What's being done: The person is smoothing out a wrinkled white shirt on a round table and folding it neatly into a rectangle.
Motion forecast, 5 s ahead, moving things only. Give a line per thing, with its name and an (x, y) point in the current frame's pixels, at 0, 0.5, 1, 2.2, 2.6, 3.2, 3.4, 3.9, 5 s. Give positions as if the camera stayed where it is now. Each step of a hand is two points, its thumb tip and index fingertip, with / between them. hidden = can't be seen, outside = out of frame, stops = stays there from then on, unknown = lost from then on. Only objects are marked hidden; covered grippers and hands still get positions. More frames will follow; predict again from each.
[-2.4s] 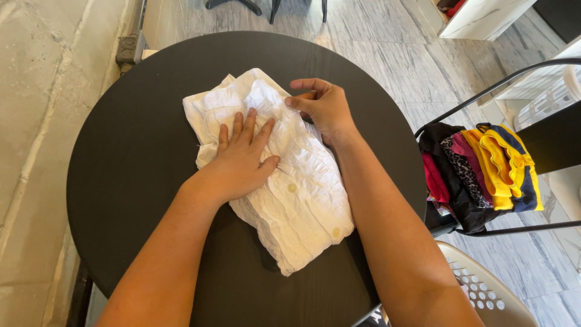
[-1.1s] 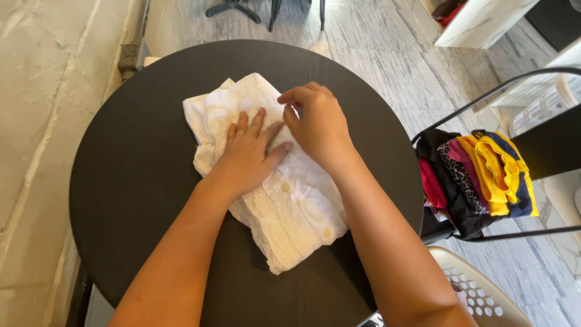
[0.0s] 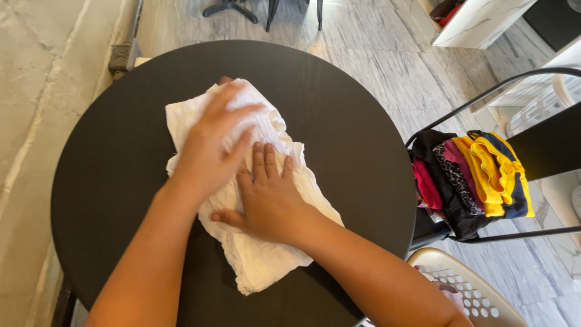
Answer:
white button-up shirt: (251, 182) (234, 165) (229, 155) (246, 164) (247, 168) (249, 175) (247, 174) (244, 152) (244, 147)
left hand: (252, 131)/(264, 107) (248, 122)/(261, 113) (239, 117)/(260, 122) (239, 126)/(226, 127) (219, 123)/(202, 136) (238, 130)/(225, 94) (257, 139)/(252, 117) (239, 125)/(218, 109) (256, 156)/(260, 116)
right hand: (213, 217)/(241, 158) (258, 223)/(243, 159) (280, 208)/(233, 186) (287, 102)/(290, 99) (280, 124)/(280, 111) (248, 178)/(244, 135) (246, 180)/(253, 138) (242, 131)/(247, 102) (265, 212)/(255, 132)

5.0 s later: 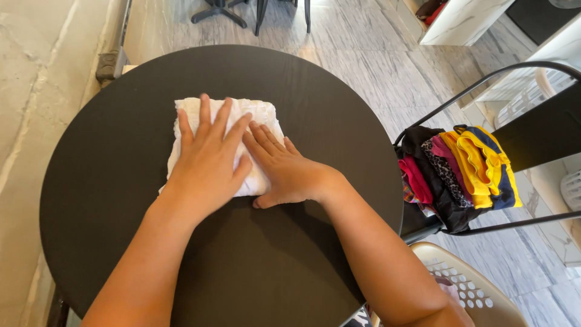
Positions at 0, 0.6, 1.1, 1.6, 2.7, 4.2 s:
white button-up shirt: (231, 147) (242, 123) (252, 169) (249, 168) (247, 171) (249, 173)
left hand: (244, 155)/(246, 116) (213, 128)/(184, 72) (223, 132)/(187, 106) (283, 183)/(283, 161) (232, 133)/(221, 124) (263, 152)/(229, 124)
right hand: (255, 210)/(243, 132) (271, 111)/(288, 69) (270, 127)/(281, 110) (285, 110)/(280, 97) (233, 184)/(243, 104) (251, 207)/(253, 123)

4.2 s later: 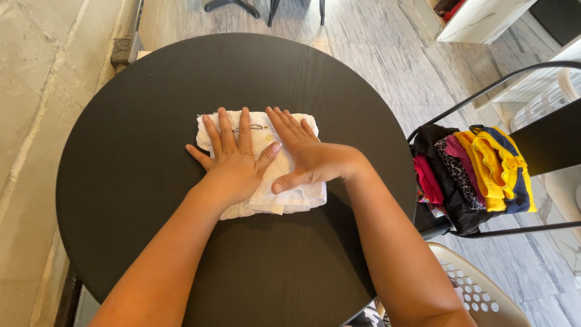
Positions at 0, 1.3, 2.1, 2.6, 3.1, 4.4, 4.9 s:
white button-up shirt: (263, 163) (251, 114) (248, 127) (248, 128) (250, 125) (281, 140) (277, 138)
left hand: (278, 143)/(244, 113) (247, 127)/(251, 110) (256, 138)/(260, 126) (250, 122)/(244, 119) (258, 126)/(254, 124) (261, 134)/(247, 113) (261, 132)/(226, 105)
right hand: (265, 197)/(269, 113) (283, 135)/(269, 112) (286, 117)/(278, 109) (279, 151)/(271, 138) (300, 98)/(296, 86) (269, 132)/(271, 105) (271, 122)/(271, 97)

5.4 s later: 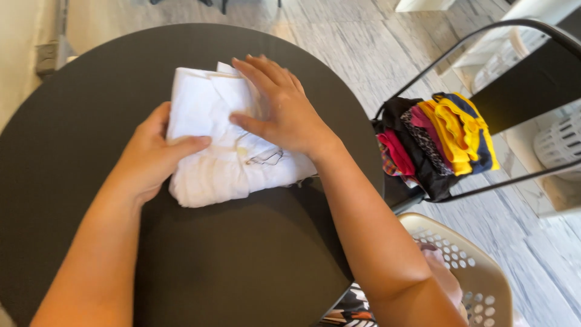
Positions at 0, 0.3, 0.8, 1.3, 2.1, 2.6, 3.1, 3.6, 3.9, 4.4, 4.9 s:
white button-up shirt: (231, 138) (254, 156) (218, 111) (205, 67) (451, 86) (544, 114) (497, 102) (514, 108) (514, 108) hidden hidden
zebra-print garment: hidden hidden hidden hidden (383, 283) (383, 283) (383, 283) (383, 283) (383, 283) (387, 300) (458, 277)
left hand: (208, 141)/(195, 107) (211, 165)/(212, 117) (95, 88)/(125, 75) (190, 112)/(178, 81) (333, 49)/(340, 63) (409, 197)/(399, 182) (421, 182)/(407, 172) (431, 191)/(423, 176) (445, 275)/(443, 254) (408, 255)/(408, 234) (422, 269)/(434, 224)
right hand: (234, 119)/(235, 62) (254, 150)/(240, 68) (246, 94)/(245, 90) (247, 77)/(236, 72) (426, 128)/(415, 113) (516, 142)/(502, 144) (471, 122)/(469, 133) (441, 184)/(453, 180) (380, 283)/(382, 266) (382, 306)/(389, 283) (457, 265)/(436, 257)

